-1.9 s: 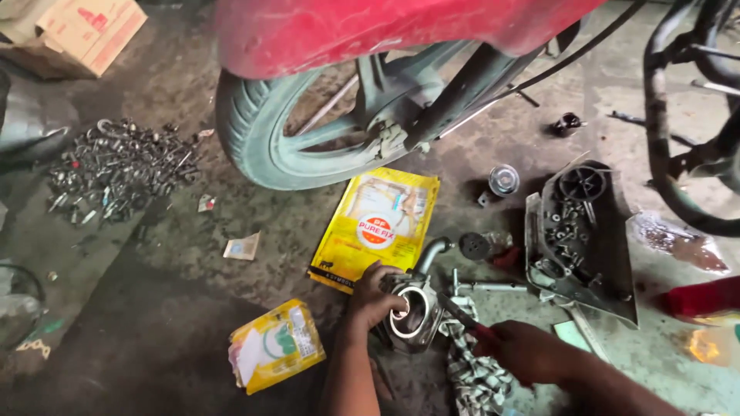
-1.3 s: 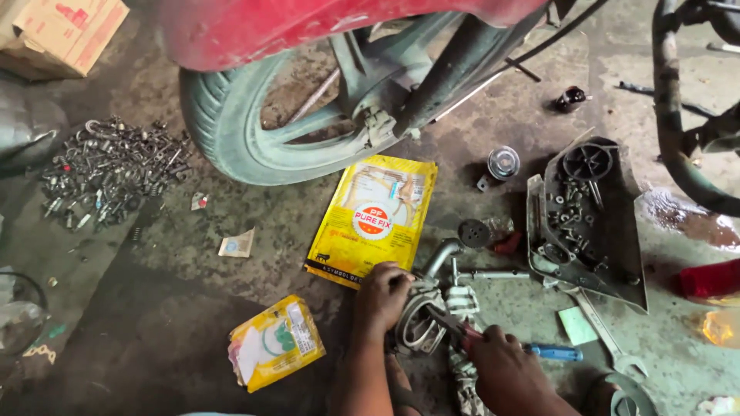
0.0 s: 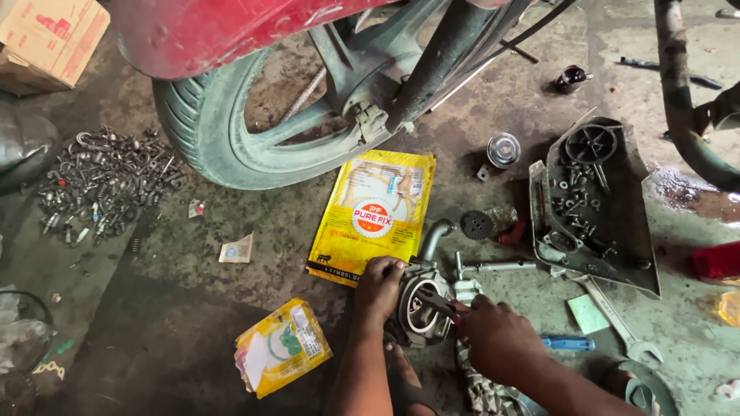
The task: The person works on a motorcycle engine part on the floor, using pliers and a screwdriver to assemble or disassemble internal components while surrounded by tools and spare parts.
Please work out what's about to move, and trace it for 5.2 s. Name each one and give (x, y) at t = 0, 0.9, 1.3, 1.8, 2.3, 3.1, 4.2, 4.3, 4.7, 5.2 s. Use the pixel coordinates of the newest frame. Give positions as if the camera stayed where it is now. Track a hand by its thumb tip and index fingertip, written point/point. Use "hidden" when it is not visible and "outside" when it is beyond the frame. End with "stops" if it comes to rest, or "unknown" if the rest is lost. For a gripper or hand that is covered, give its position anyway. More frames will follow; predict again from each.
finned metal cylinder head: (423, 306) (434, 313) (443, 309) (450, 314) (451, 315) (428, 313) (426, 308) (432, 310) (435, 343) (435, 343)
red-handled pliers: (449, 307) (553, 337) (554, 332) (596, 324) (612, 325) (588, 324) (518, 345) (523, 351) (529, 372) (529, 372)
dark steel rocker shaft: hidden hidden hidden hidden hidden hidden (387, 293) (391, 286) (394, 265) (398, 276)
left hand: (402, 262)/(400, 264) (424, 281)/(419, 281) (435, 277)/(425, 271) (434, 276)/(426, 265) (443, 277)/(432, 259) (424, 256)/(425, 260) (379, 302)/(386, 296) (381, 296)/(389, 292) (394, 282)/(394, 277) (398, 290)/(397, 280)
right hand: (464, 333)/(468, 335) (576, 372)/(546, 360) (565, 361)/(538, 350) (561, 349)/(532, 337) (571, 351)/(540, 339) (561, 349)/(531, 342) (529, 347)/(525, 352) (532, 360)/(533, 361) (458, 391)/(448, 378) (439, 306)/(437, 293)

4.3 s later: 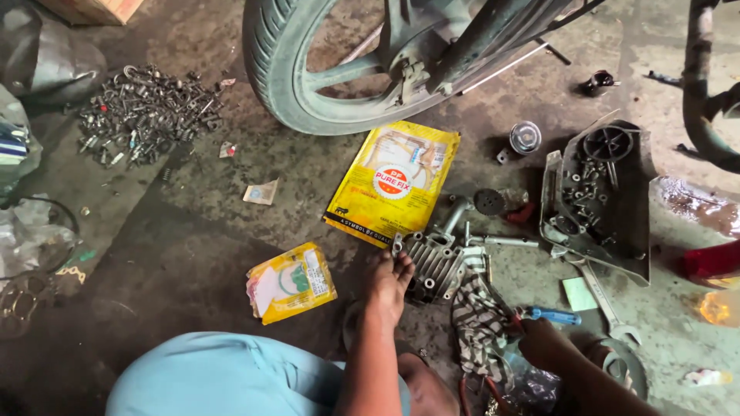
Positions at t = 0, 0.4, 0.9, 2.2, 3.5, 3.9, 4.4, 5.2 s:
finned metal cylinder head: (432, 266) (437, 265) (437, 265) (437, 265) (431, 241) (421, 239) stops
dark steel rocker shaft: (397, 246) (408, 213) (408, 227) (451, 180) (407, 267) (403, 259) (406, 258) hidden
left hand: (387, 253)/(394, 251) (406, 227)/(406, 224) (407, 239)/(406, 231) (448, 190)/(451, 188) (410, 271)/(399, 266) (406, 261)/(397, 254) (407, 261)/(400, 256) (404, 263)/(401, 260)
right hand: (514, 338)/(515, 340) (443, 347)/(435, 337) (440, 260)/(440, 250) (458, 190)/(458, 183) (438, 251)/(445, 261) (446, 255)/(441, 261) (454, 277)/(450, 278) (446, 287)/(444, 288)

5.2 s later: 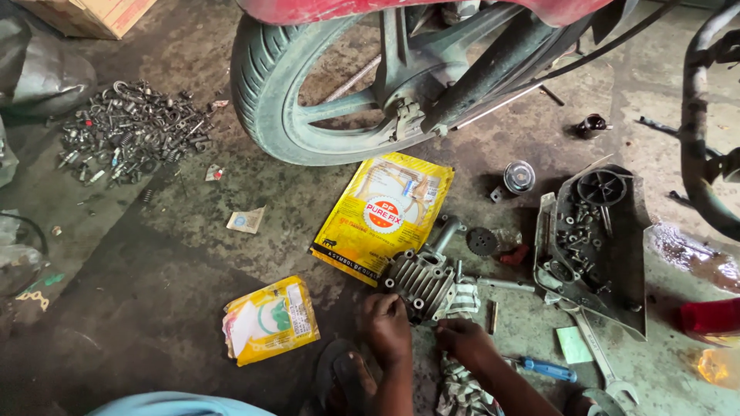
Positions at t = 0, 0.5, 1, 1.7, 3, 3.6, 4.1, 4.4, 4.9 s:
finned metal cylinder head: (419, 284) (415, 282) (418, 282) (420, 292) (422, 299) stops
large yellow Pure Fix packet: (384, 215) (384, 215) (384, 215) (389, 222) (398, 237) stops
left hand: (396, 301)/(393, 299) (397, 302)/(392, 298) (397, 299)/(385, 293) (396, 301)/(399, 284) (384, 303)/(391, 292) stops
right hand: (440, 329)/(436, 329) (491, 312)/(492, 302) (491, 316)/(496, 321) (447, 285)/(432, 294) (449, 294)/(446, 283) (431, 294)/(432, 286) (430, 305)/(431, 296) (424, 305)/(423, 296) (423, 306)/(427, 304)

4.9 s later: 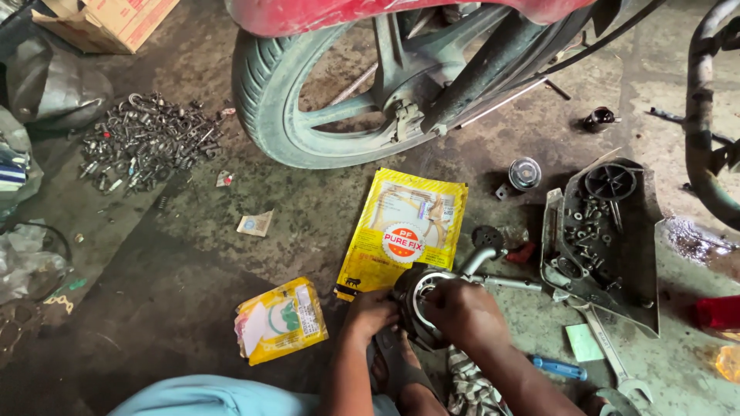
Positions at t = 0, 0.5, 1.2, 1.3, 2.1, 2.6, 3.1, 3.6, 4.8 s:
finned metal cylinder head: (427, 303) (432, 307) (433, 305) (430, 305) (436, 303) (439, 298) (441, 299) (446, 305) (451, 312)
left hand: (394, 306)/(400, 294) (401, 305)/(406, 293) (400, 305)/(405, 295) (400, 305)/(406, 296) (401, 294)/(394, 283) (405, 296)/(399, 286) (407, 295)/(403, 285) (412, 308)/(408, 299) (417, 314)/(416, 306)
right hand: (426, 308)/(430, 306) (430, 317)/(431, 308) (430, 313)/(429, 307) (429, 313)/(428, 308) (434, 309)/(437, 299) (436, 305)/(443, 296) (442, 304)/(450, 292) (454, 326)/(458, 314) (467, 327)/(461, 327)

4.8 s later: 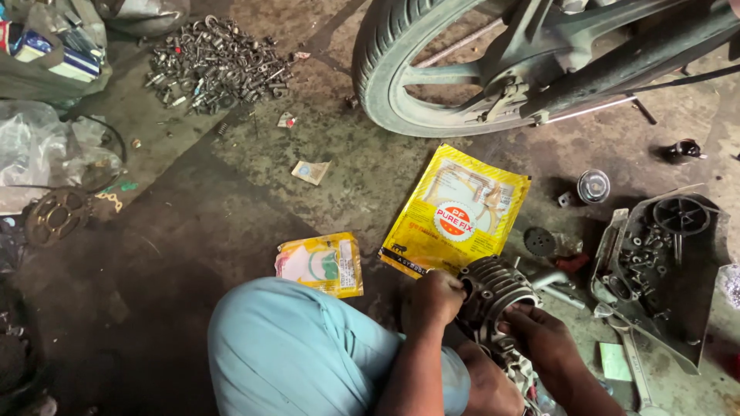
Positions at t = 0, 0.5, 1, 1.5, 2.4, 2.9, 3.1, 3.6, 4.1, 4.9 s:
right hand: (512, 315)/(504, 314) (515, 313)/(507, 315) (511, 313)/(503, 322) (505, 313)/(503, 323) (506, 320)/(505, 334) (506, 325)/(506, 336) (506, 325)/(507, 335) (508, 324)/(504, 335) (513, 322)/(503, 329) (512, 321)/(500, 327)

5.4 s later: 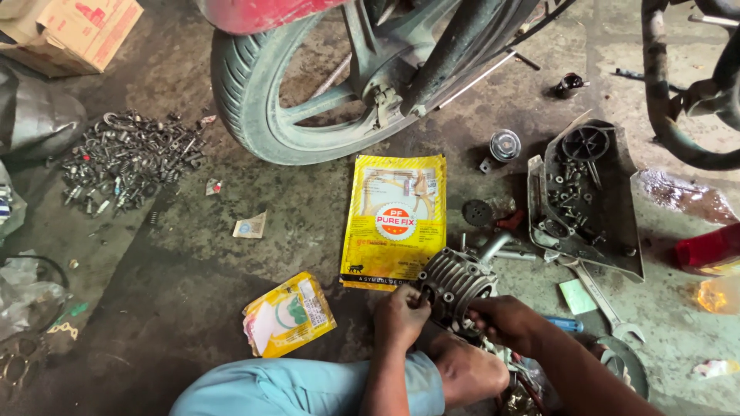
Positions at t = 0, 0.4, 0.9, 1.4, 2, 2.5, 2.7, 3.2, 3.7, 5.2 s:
left hand: (426, 303)/(417, 300) (431, 292)/(428, 291) (430, 288)/(434, 286) (426, 287)/(428, 286) (430, 286)/(429, 288) (430, 288)/(425, 286) (423, 293)/(415, 290) stops
right hand: (473, 304)/(472, 316) (472, 305)/(470, 315) (473, 303)/(469, 312) (473, 309)/(473, 310) (473, 310)/(473, 309) (472, 290)/(471, 259) (469, 289)/(463, 264) stops

